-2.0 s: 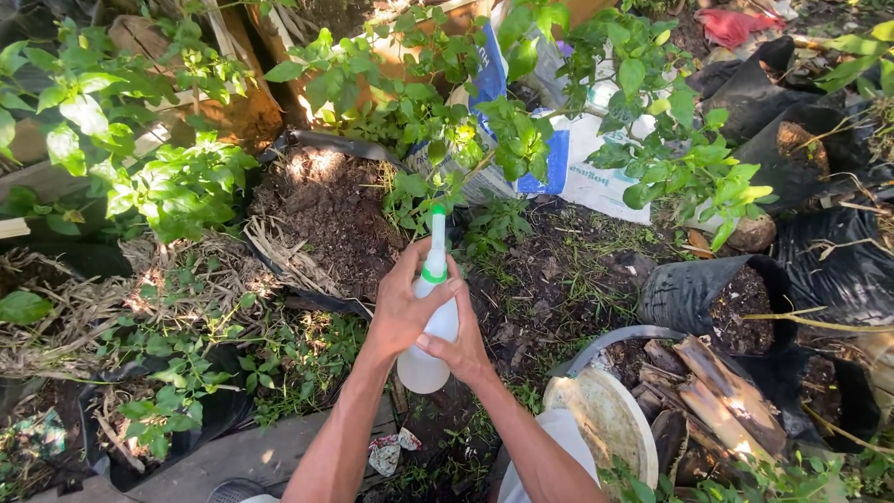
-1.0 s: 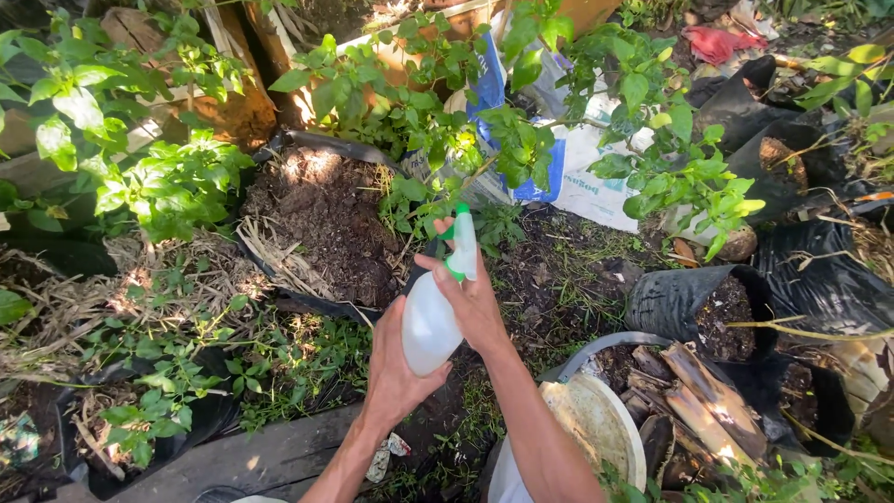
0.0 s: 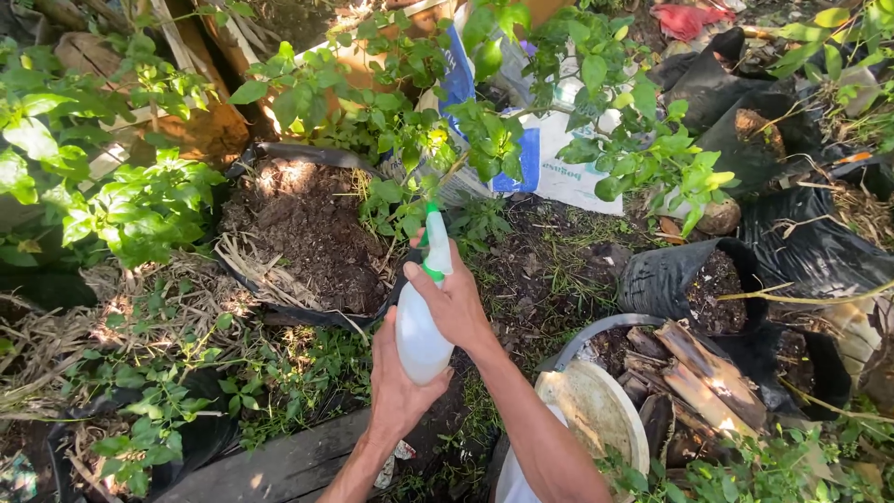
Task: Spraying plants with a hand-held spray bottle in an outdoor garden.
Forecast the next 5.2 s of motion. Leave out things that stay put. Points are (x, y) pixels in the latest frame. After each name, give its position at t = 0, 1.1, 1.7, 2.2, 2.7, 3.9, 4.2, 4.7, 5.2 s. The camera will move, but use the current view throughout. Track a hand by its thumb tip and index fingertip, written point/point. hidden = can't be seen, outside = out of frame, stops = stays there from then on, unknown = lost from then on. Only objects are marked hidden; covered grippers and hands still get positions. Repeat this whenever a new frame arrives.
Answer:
right hand: (408, 268)/(419, 234) (426, 264)/(442, 232) (426, 269)/(434, 246) (428, 267)/(436, 245) (427, 267)/(438, 235) (426, 268)/(435, 238) (424, 269)/(437, 235) (426, 270)/(439, 235) (426, 270)/(434, 249)

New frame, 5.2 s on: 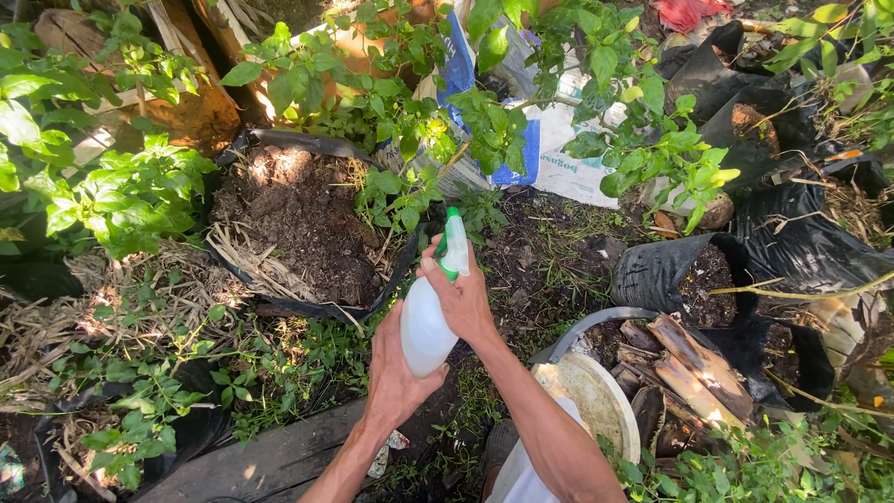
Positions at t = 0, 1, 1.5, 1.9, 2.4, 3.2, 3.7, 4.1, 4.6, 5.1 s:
white spray bottle with green nozzle: (432, 305) (423, 309) (418, 310) (415, 310) (413, 310) (409, 312) (403, 314) (402, 315) stops
left hand: (444, 371)/(394, 303) (438, 368)/(386, 309) (437, 367)/(382, 310) (434, 366)/(378, 314) (433, 367)/(377, 313) (430, 364)/(374, 317) (430, 365)/(368, 319) (429, 363)/(367, 320) (428, 364)/(363, 320) (427, 365)/(359, 321)
right hand: (426, 262)/(433, 240) (411, 272)/(419, 234) (403, 276)/(411, 232) (398, 280)/(404, 250) (395, 280)/(401, 242) (389, 286)/(395, 251) (382, 291)/(385, 247) (379, 294)/(385, 261) (371, 296)/(375, 253) (368, 300)/(368, 247)

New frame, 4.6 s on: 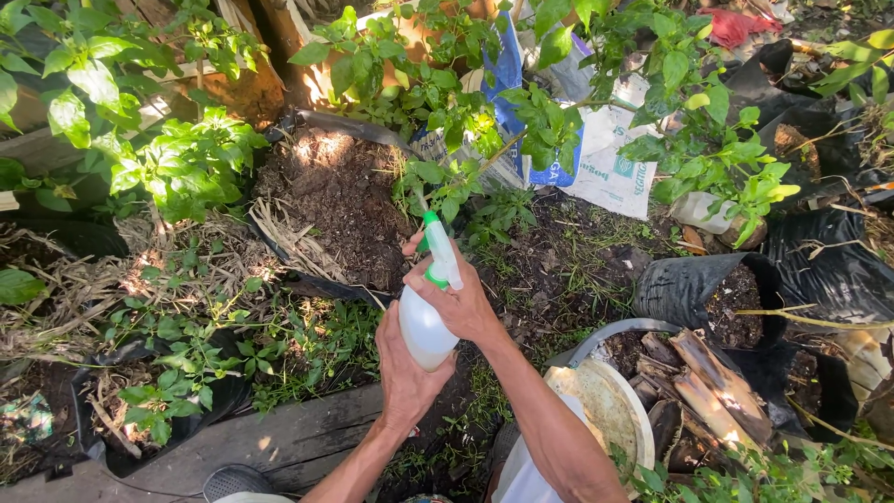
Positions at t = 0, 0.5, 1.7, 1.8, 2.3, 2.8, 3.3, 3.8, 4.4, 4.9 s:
white spray bottle with green nozzle: (429, 303) (427, 303) (430, 304) (430, 304) (438, 302) (444, 300) (446, 301) (451, 301) (458, 307) (461, 308)
left hand: (452, 354)/(393, 305) (451, 354)/(389, 305) (453, 356)/(394, 304) (453, 357)/(395, 305) (453, 357)/(403, 300) (457, 357)/(410, 296) (458, 359)/(413, 298) (460, 360)/(418, 298) (464, 367)/(422, 302) (467, 369)/(426, 304)
right hand: (409, 280)/(413, 239) (407, 283)/(408, 232) (412, 278)/(420, 229) (413, 277)/(420, 230) (426, 270)/(435, 232) (438, 265)/(442, 243) (441, 263)/(448, 236) (449, 260)/(456, 231) (451, 263)/(464, 232) (460, 258)/(462, 258)

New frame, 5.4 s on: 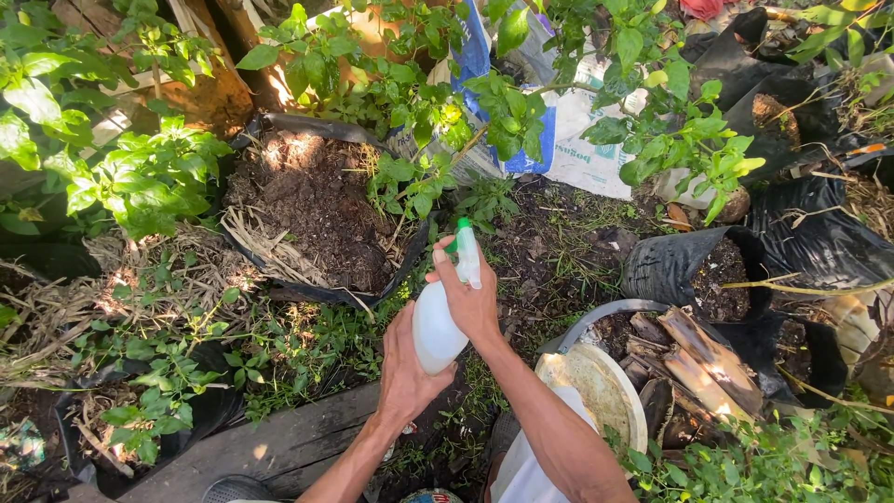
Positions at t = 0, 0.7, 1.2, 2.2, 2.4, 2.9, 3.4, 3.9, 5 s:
right hand: (439, 254)/(440, 244) (438, 255)/(441, 251) (440, 257)/(444, 246) (433, 257)/(441, 249) (433, 257)/(440, 252) (433, 260)/(440, 258) (437, 267)/(440, 257) (429, 262)/(431, 253) (434, 262)/(439, 266)

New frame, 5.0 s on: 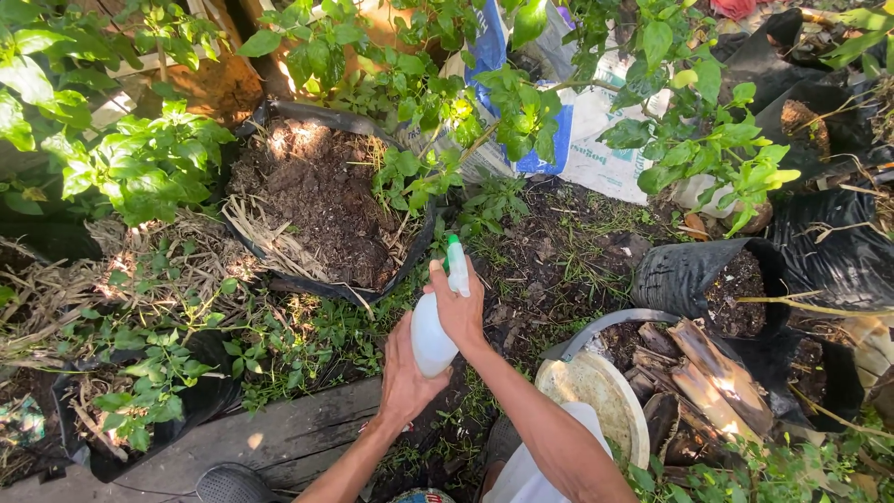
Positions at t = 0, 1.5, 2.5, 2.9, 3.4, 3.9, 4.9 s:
white spray bottle with green nozzle: (436, 314) (433, 321) (431, 325) (428, 323) (385, 365) (389, 359) (403, 329)
left hand: (447, 371)/(405, 312) (446, 377)/(402, 320) (445, 378)/(401, 321) (442, 377)/(398, 320) (419, 404)/(357, 370) (419, 403)/(365, 368) (362, 476)/(342, 421)
right hand: (433, 263)/(439, 266) (423, 274)/(428, 264) (428, 274)/(432, 273) (424, 275)/(427, 258) (352, 323)/(360, 321) (362, 317)/(366, 314) (378, 270)/(383, 265)

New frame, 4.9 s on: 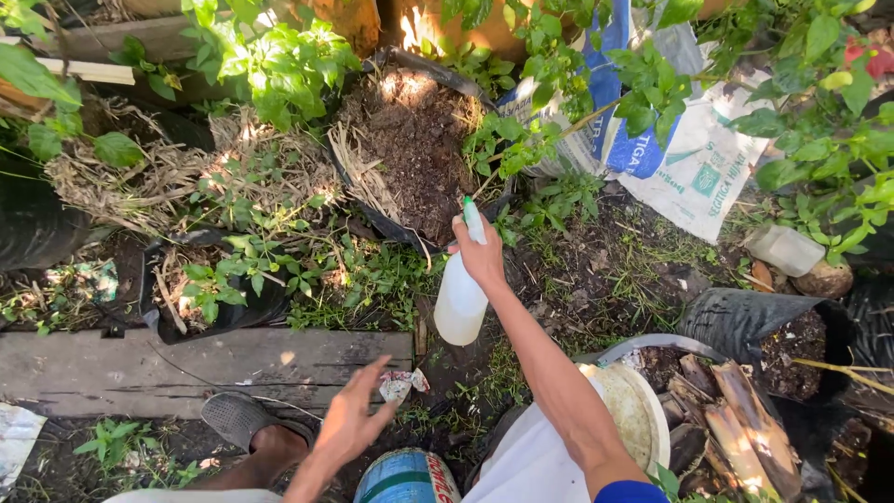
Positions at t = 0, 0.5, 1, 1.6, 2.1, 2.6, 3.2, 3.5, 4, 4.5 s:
white spray bottle with green nozzle: (462, 282) (466, 290) (460, 294) (444, 289) (436, 306) (444, 316) (427, 284) (432, 279) (422, 298) (417, 311)
left hand: (394, 401)/(386, 348) (383, 404)/(379, 359) (387, 401)/(382, 362) (378, 374)/(375, 332) (458, 274)/(434, 229) (468, 286)/(444, 239) (441, 217)/(437, 213) (437, 214)/(435, 214) (429, 229)/(421, 239) (430, 244)/(424, 255)
right hand: (456, 219)/(459, 219) (454, 227)/(457, 236) (450, 230)/(455, 228) (437, 222)/(440, 224) (429, 234)/(457, 213) (417, 288)/(456, 238) (398, 436)/(387, 426) (418, 401)/(418, 389) (414, 334)/(418, 306) (436, 322)/(420, 335)

